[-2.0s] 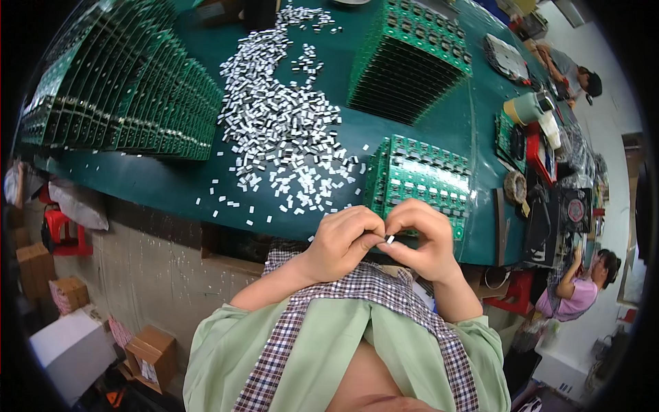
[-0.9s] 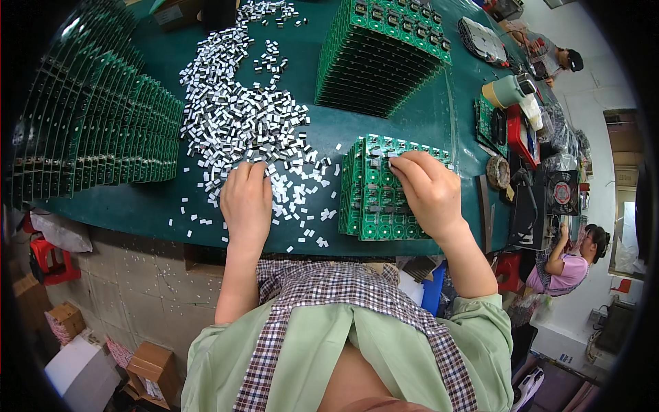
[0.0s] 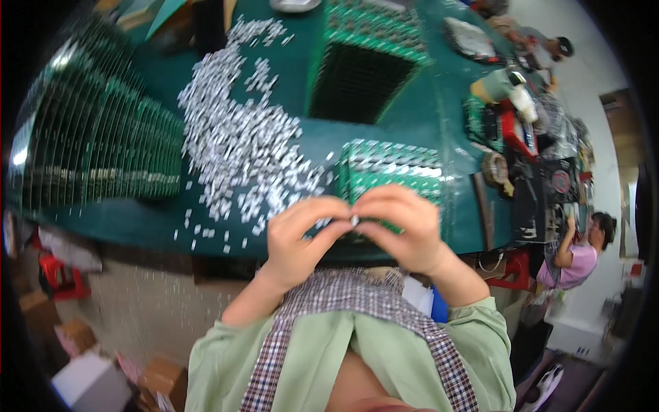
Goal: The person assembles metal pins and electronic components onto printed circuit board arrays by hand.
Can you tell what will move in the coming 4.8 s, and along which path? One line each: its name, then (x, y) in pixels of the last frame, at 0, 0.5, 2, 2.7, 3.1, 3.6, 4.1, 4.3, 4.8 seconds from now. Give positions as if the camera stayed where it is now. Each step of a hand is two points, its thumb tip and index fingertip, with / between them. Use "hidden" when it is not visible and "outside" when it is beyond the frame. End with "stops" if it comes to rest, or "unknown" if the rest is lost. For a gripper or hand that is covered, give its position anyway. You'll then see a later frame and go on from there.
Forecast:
small black foam pad with white backing: (354, 219) (341, 213) (371, 218) (385, 169) stops
small black foam pad with white backing: hidden hidden hidden hidden (356, 219) (370, 227) (373, 234) (371, 230) (399, 166)
left hand: (346, 224)/(343, 213) (335, 223)/(334, 212) (350, 233)/(347, 225) (279, 182)/(283, 168) (352, 226)/(353, 195) (362, 230)/(358, 222) (370, 237)/(369, 223) (366, 234)/(363, 224) (254, 199)/(249, 190)
right hand: (359, 228)/(358, 207) (351, 223)/(348, 208) (372, 223)/(374, 212) (394, 176)/(392, 168) (362, 230)/(356, 208) (369, 234)/(375, 219) (378, 238)/(384, 227) (376, 233)/(381, 226) (407, 173)/(405, 165)

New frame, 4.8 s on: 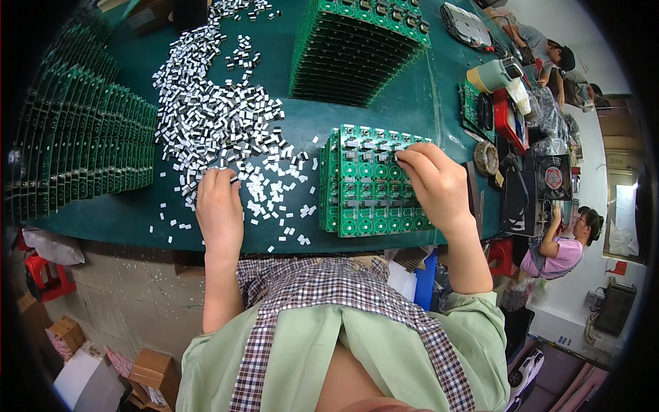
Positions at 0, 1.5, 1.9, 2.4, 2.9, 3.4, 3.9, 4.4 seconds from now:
small black foam pad with white backing: hidden (362, 235) (361, 242) (358, 237) (354, 232) (439, 153) (413, 162) (413, 161)
left hand: (235, 185)/(230, 175) (340, 229)/(335, 223) (344, 230)/(334, 228) (340, 230)/(333, 218) (332, 220)/(330, 218) (239, 166)/(239, 157) (251, 164)/(247, 156) (284, 190)/(286, 174)
right hand: (405, 163)/(404, 155) (354, 238)/(364, 224) (349, 246)/(356, 229) (356, 240)/(363, 225) (350, 231)/(359, 218) (435, 162)/(438, 154) (415, 170)/(416, 162) (417, 170)/(415, 160)

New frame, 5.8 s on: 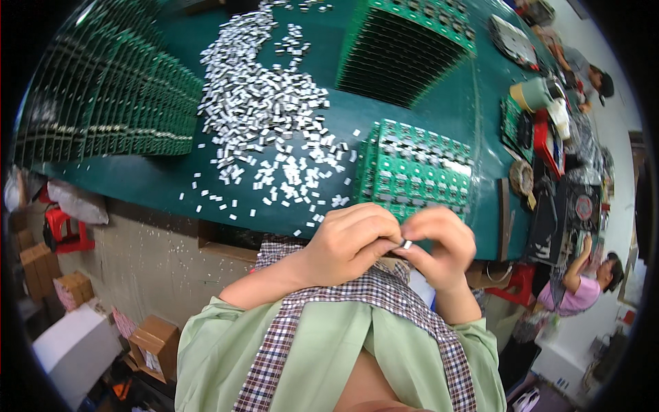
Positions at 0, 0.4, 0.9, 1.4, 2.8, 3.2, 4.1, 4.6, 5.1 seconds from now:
small black foam pad with white backing: (407, 244) (409, 234) (404, 240) (405, 254) (404, 248) (408, 245) (417, 234) (463, 174) (458, 166)
left hand: (395, 244)/(394, 237) (394, 234)/(397, 225) (385, 238)/(393, 227) (390, 249)/(400, 243) (395, 249)/(401, 239) (393, 247)/(396, 235) (378, 230)/(385, 229) (321, 161)/(315, 151) (307, 157)/(313, 141)
right hand: (395, 247)/(408, 235) (405, 236)/(416, 228) (400, 241)/(409, 228) (402, 253)/(409, 246) (400, 251)/(411, 242) (404, 246)/(415, 239) (409, 240)/(420, 226) (466, 182)/(471, 171) (464, 173)/(465, 165)

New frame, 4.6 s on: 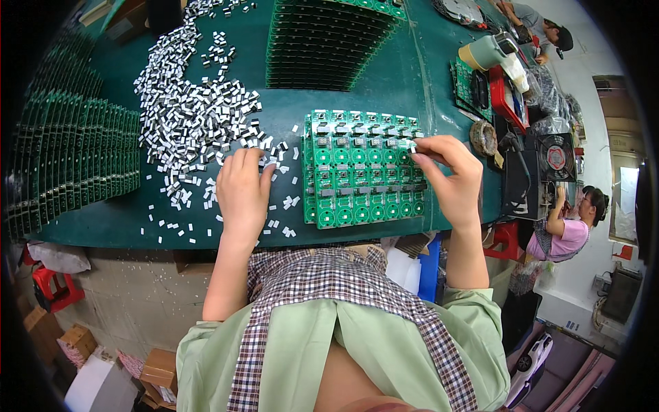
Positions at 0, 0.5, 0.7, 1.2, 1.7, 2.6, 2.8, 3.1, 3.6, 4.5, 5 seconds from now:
small black foam pad with white backing: hidden hidden (256, 155) (351, 219) (354, 240) (430, 154) (421, 147) (418, 144) (414, 143) hidden hidden
small black foam pad with white backing: hidden hidden hidden hidden hidden hidden hidden hidden hidden (305, 192) (330, 243)
left hand: (266, 165)/(257, 156) (251, 163)/(253, 147) (252, 165)/(251, 147) (335, 220)/(337, 206) (346, 236)/(339, 231) (265, 176)/(273, 154) (250, 160)/(251, 144) (253, 158)/(253, 148) (254, 155)/(254, 147) (293, 198)/(289, 187) (320, 239)/(315, 235)
right hand: (418, 156)/(422, 143) (415, 147)/(415, 139) (415, 148)/(414, 140) (350, 228)/(357, 203) (350, 240)/(354, 227) (429, 166)/(435, 155) (431, 152)/(433, 142) (426, 150)/(427, 142) (419, 150)/(422, 141) (356, 204)/(363, 176) (328, 247)/(332, 235)

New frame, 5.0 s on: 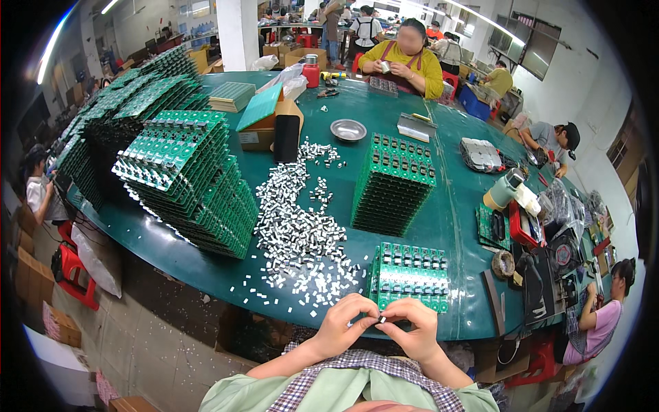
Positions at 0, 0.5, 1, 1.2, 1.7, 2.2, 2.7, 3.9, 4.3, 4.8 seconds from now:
small black foam pad with white backing: (382, 320) (380, 324) (382, 333) (381, 328) (382, 315) (383, 312) (411, 301) (408, 280) (397, 273) (388, 295)
left hand: (375, 319)/(373, 314) (373, 323)/(371, 319) (376, 329)/(374, 326) (375, 328)/(374, 323) (374, 316)/(376, 309) (374, 313)/(373, 308) (319, 275)/(322, 263) (313, 264)/(316, 257) stops
right hand: (379, 324)/(385, 313) (375, 327)/(383, 318) (375, 334)/(382, 323) (378, 330)/(386, 321) (380, 319)/(388, 311) (380, 316)/(388, 308) (407, 305)/(413, 297) (413, 284)/(414, 275) (402, 279)/(402, 270) (395, 300)/(392, 293)

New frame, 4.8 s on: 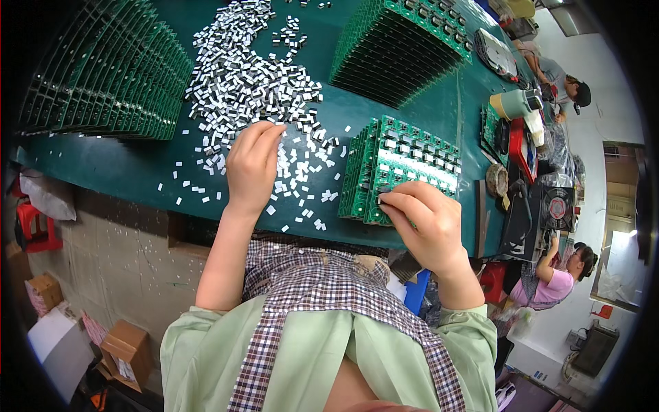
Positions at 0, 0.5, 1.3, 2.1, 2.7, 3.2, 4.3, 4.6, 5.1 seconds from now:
small black foam pad with white backing: (283, 132) (302, 152) (376, 242) (378, 238) (395, 203) hidden (396, 204) stops
small black foam pad with white backing: hidden hidden hidden hidden hidden (368, 220) (377, 243) (378, 250) (377, 256)
left hand: (275, 139)/(280, 128) (298, 166)/(301, 152) (363, 237)/(359, 230) (363, 240)/(365, 230) (264, 146)/(263, 138) (353, 223)/(358, 209) (364, 240)/(371, 231) (366, 246)/(367, 238) (362, 252)/(367, 244)
right hand: (390, 206)/(389, 198) (390, 221)/(396, 201) (364, 246)/(378, 232) (376, 241)/(386, 232) (402, 212)/(405, 201) (366, 241)/(380, 214) (372, 245)/(384, 237) (371, 250)/(382, 240) (369, 256)/(381, 247)

